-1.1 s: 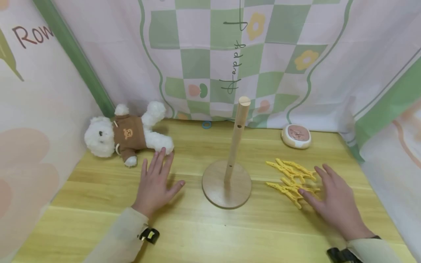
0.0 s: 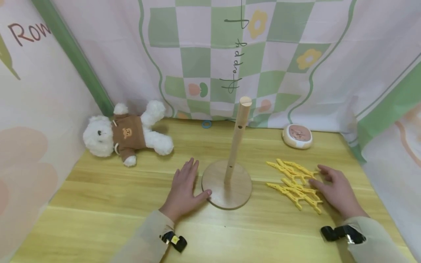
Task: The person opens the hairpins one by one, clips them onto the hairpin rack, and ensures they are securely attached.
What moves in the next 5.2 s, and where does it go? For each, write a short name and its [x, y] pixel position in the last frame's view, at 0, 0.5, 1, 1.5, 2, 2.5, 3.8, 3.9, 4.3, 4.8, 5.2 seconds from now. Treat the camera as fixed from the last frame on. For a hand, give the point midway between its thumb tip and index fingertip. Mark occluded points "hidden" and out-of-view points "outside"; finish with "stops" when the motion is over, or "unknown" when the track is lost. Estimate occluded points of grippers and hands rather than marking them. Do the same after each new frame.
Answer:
yellow hairpin: [301, 169] [302, 168] [307, 163] [288, 163] [271, 167] [259, 176] [241, 182] [239, 183] [237, 182] [233, 182] [230, 183]
left hand: [213, 175] [221, 181] unknown
right hand: [322, 172] [322, 173] [327, 172] [308, 172] [290, 177] [279, 185] [260, 188] [258, 189] [256, 187] [251, 187] [249, 187]

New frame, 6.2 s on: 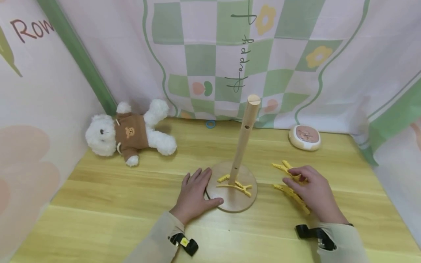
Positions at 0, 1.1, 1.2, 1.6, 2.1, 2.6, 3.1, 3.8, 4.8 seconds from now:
yellow hairpin: [288, 171] [290, 174] [290, 174] [292, 168] [277, 165] [258, 175] [253, 181] [248, 183] [239, 181]
right hand: [294, 176] [310, 176] [310, 177] [309, 177] [297, 174] [279, 183] [270, 188] [265, 191] [259, 188]

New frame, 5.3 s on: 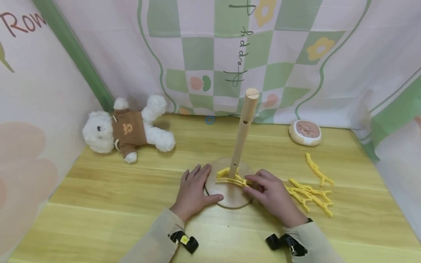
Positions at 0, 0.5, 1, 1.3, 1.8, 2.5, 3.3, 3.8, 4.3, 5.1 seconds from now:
yellow hairpin: [296, 196] [296, 196] [296, 196] [296, 196] [288, 191] [284, 193] [288, 195] [288, 196] [285, 196] [266, 188]
right hand: [253, 184] [254, 183] [269, 182] [281, 186] [286, 192] [291, 196] [307, 206] [309, 208] [310, 205] [291, 198]

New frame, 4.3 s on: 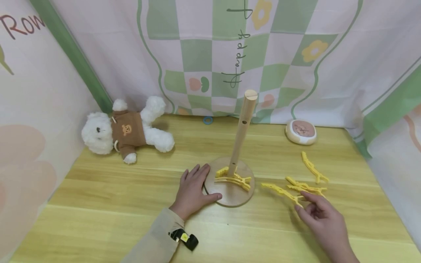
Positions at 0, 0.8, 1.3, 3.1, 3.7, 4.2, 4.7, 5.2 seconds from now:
yellow hairpin: [283, 192] [265, 184] [256, 180] [240, 175] [236, 175] stops
right hand: [306, 201] [288, 195] [278, 191] [262, 180] [259, 179] stops

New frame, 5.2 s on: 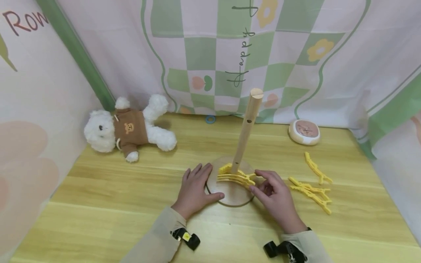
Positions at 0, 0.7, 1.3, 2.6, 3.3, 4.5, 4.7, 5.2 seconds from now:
yellow hairpin: [311, 195] [311, 195] hidden [311, 195] [303, 189] [270, 183] [266, 181] [256, 176]
right hand: [261, 181] [276, 186] [298, 194] [335, 205] [326, 202] [291, 195] [287, 193] [277, 187]

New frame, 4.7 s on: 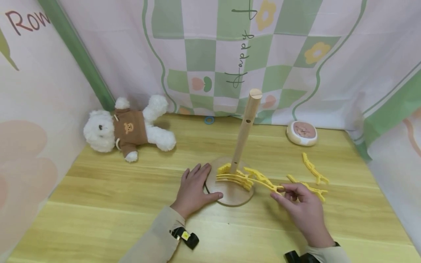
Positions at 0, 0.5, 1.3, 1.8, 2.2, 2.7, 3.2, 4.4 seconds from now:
yellow hairpin: [264, 180] [255, 176] [245, 173] [244, 172] [238, 171] stops
right hand: [285, 192] [275, 187] [267, 180] [266, 179] [260, 177] [257, 174] [261, 172] [318, 179]

